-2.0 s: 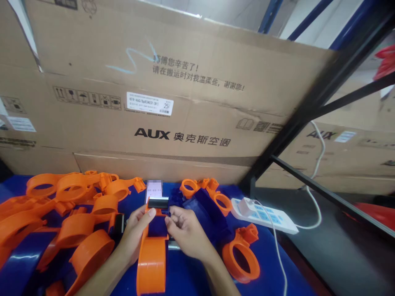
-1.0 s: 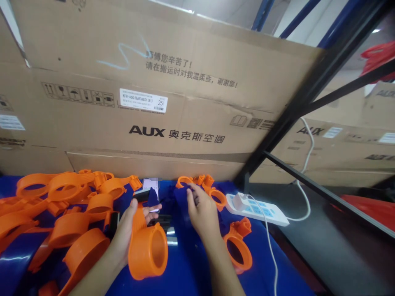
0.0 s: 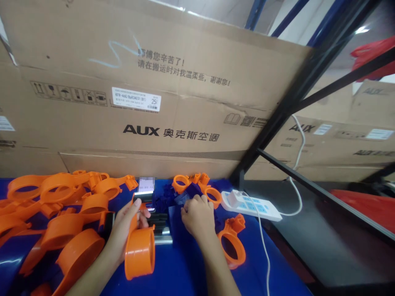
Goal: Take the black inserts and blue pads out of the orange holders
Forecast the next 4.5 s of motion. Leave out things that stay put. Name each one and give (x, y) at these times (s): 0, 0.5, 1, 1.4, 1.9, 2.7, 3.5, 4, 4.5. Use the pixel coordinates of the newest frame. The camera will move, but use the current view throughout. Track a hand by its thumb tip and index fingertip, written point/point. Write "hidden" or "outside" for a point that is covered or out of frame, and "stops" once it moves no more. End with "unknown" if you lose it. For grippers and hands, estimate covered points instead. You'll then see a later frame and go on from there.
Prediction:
orange tape holder: (139, 242) (141, 244) (143, 245) (144, 247) (145, 249) (136, 251) (133, 258) (143, 251) (144, 256)
blue plastic pad: (179, 224) (187, 215) hidden hidden hidden hidden hidden hidden hidden
small blue end cap: (156, 202) (157, 202) (157, 202) (155, 203) (155, 205) (150, 204) (167, 207) (177, 198) hidden
black roller insert: (144, 198) (147, 201) (148, 201) (145, 204) (145, 205) hidden (149, 213) (148, 206) (159, 213)
serrated metal blade: (144, 194) (147, 195) (148, 196) (145, 199) (145, 201) hidden hidden hidden (143, 205)
left hand: (141, 197)/(146, 212) (145, 200)/(148, 213) (147, 200)/(147, 210) (149, 203)/(149, 204) (149, 202)/(148, 210) (146, 196)/(151, 207) (149, 205)/(152, 215) (146, 199)/(149, 210) (151, 204)/(153, 206)
right hand: (185, 205)/(187, 210) (190, 192)/(187, 190) (178, 194)/(175, 192) (156, 212)/(154, 193) (156, 214)/(152, 195) (156, 215)/(149, 196) (164, 208)/(155, 214) (182, 189)/(183, 183) (155, 214)/(149, 201)

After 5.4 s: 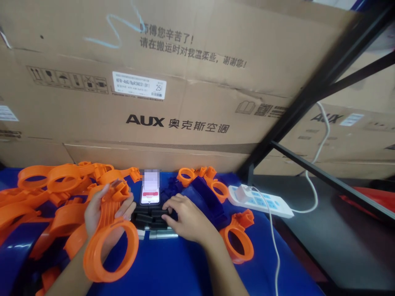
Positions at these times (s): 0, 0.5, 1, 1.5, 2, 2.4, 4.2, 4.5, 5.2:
orange tape holder: (137, 242) (130, 239) (140, 243) (124, 236) (131, 238) (131, 235) (38, 177) stops
serrated metal blade: (141, 191) (137, 186) (165, 197) (157, 237) (158, 242) (156, 236) hidden hidden hidden
orange tape holder: (43, 242) (43, 242) (43, 242) (43, 242) (43, 242) (43, 242) (43, 242) (71, 225) (127, 193)
blue plastic pad: (20, 247) (20, 247) (20, 247) (20, 247) (20, 247) (20, 247) (20, 247) (20, 247) (115, 216)
right hand: (166, 215)/(165, 213) (167, 203)/(165, 205) (171, 194)/(171, 198) (168, 241)/(169, 238) (162, 252)/(165, 244) (159, 234)/(165, 235) (160, 211)/(151, 203) (158, 213)/(149, 209) (139, 256)/(150, 200)

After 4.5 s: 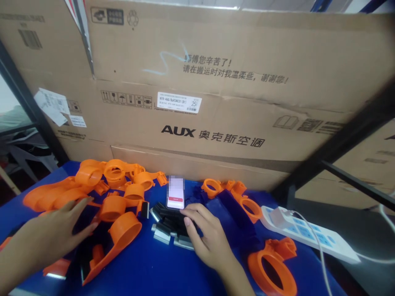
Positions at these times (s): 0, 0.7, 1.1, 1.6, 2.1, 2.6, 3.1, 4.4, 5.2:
orange tape holder: (113, 216) (158, 196) (180, 186) (192, 242) (180, 246) (165, 231) (167, 225) (183, 223) (168, 246)
blue plastic pad: (83, 220) (148, 213) (189, 208) (211, 224) (193, 235) (180, 218) (181, 210) (193, 218) (227, 217)
small blue end cap: hidden hidden hidden (229, 210) (204, 222) (188, 213) (188, 206) hidden (172, 203)
black roller insert: hidden hidden hidden (218, 204) (190, 217) (176, 211) (176, 204) hidden hidden
serrated metal blade: hidden hidden hidden (220, 198) (191, 210) (176, 205) (177, 198) hidden hidden
right hand: (189, 219)/(180, 213) (171, 254)/(183, 204) (201, 221)/(216, 189) (208, 206)/(211, 188) (183, 223)/(186, 204) (182, 223)/(184, 219) (181, 214)/(180, 219) (192, 206)/(189, 215) (243, 202)/(238, 193)

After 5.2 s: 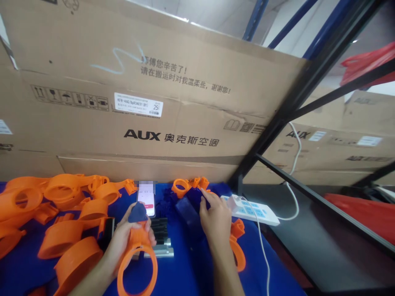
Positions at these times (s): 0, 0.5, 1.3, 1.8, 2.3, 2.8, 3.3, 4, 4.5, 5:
orange tape holder: (138, 259) (143, 256) (147, 260) (136, 256) (135, 260) (151, 263) (136, 259) (143, 265) (137, 266) (103, 262)
small blue end cap: (138, 213) (152, 210) (158, 213) (151, 209) (152, 212) (156, 213) (181, 201) (179, 205) hidden hidden
black roller insert: hidden (141, 209) (147, 213) (141, 211) (141, 213) (143, 215) (139, 208) (144, 215) (154, 211) (146, 232)
serrated metal blade: hidden hidden (147, 207) (146, 208) (144, 209) (143, 210) (137, 203) (144, 210) (141, 207) hidden
left hand: (144, 223)/(144, 207) (149, 219)/(146, 200) (151, 212)/(152, 212) (146, 209)/(146, 207) (150, 209)/(152, 214) (151, 213)/(151, 213) (141, 206)/(142, 204) (149, 212)/(149, 208) (144, 207)/(144, 202) (105, 199)/(114, 193)
right hand: (205, 196)/(201, 188) (168, 213)/(167, 193) (158, 221)/(153, 203) (156, 222)/(151, 202) (158, 223)/(150, 205) (156, 221)/(152, 208) (179, 200)/(180, 211) (174, 204)/(172, 201) (159, 216)/(155, 208) (148, 234)/(146, 227)

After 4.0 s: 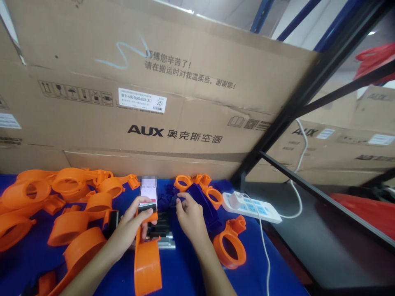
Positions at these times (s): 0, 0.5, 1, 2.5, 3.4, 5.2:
orange tape holder: (146, 256) (140, 256) (108, 251) (110, 247) (112, 254) (154, 214)
black roller insert: (147, 209) (157, 205) (149, 225) hidden hidden hidden
serrated metal blade: (147, 204) (144, 201) hidden (173, 201) (143, 250) hidden
orange tape holder: (82, 255) (82, 255) (82, 255) (82, 255) (82, 255) (62, 282)
left hand: (152, 206)/(151, 202) (147, 201)/(147, 197) (110, 192)/(119, 187) (110, 192)/(118, 188) (116, 195)/(128, 191) (67, 272)/(69, 238)
right hand: (177, 199)/(174, 196) (162, 210)/(158, 202) (151, 227)/(149, 220) (178, 205)/(177, 209) (139, 258)/(145, 248) (156, 222)/(162, 193)

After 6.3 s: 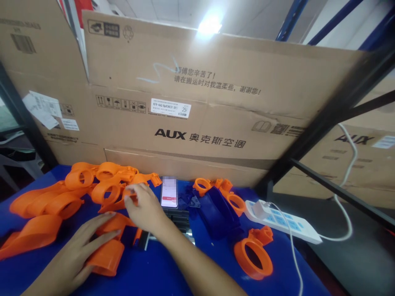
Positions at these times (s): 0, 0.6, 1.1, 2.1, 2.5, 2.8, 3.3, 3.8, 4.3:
orange tape holder: (116, 224) (129, 220) (159, 234) (187, 224) (174, 221) (175, 221) (171, 224) (171, 230) (171, 232)
blue plastic pad: hidden hidden (171, 230) (181, 213) (174, 215) (174, 215) (173, 218) (171, 224) (174, 220)
orange tape holder: (104, 257) (98, 244) (96, 229) stops
left hand: (96, 250)/(117, 231) (87, 237)/(104, 226) (120, 237)/(126, 208) (178, 204)/(178, 196) (174, 199)/(177, 199) (173, 199)/(177, 200) (173, 203)/(177, 200) (173, 205)/(175, 200) (165, 202)/(172, 203)
right hand: (126, 197)/(124, 188) (149, 221)/(149, 221) (182, 223)/(177, 222) (185, 202)/(184, 193) (180, 207)/(174, 214) (182, 205)/(173, 211) (179, 208)/(171, 212) (178, 212)/(173, 220) (180, 208)/(173, 210)

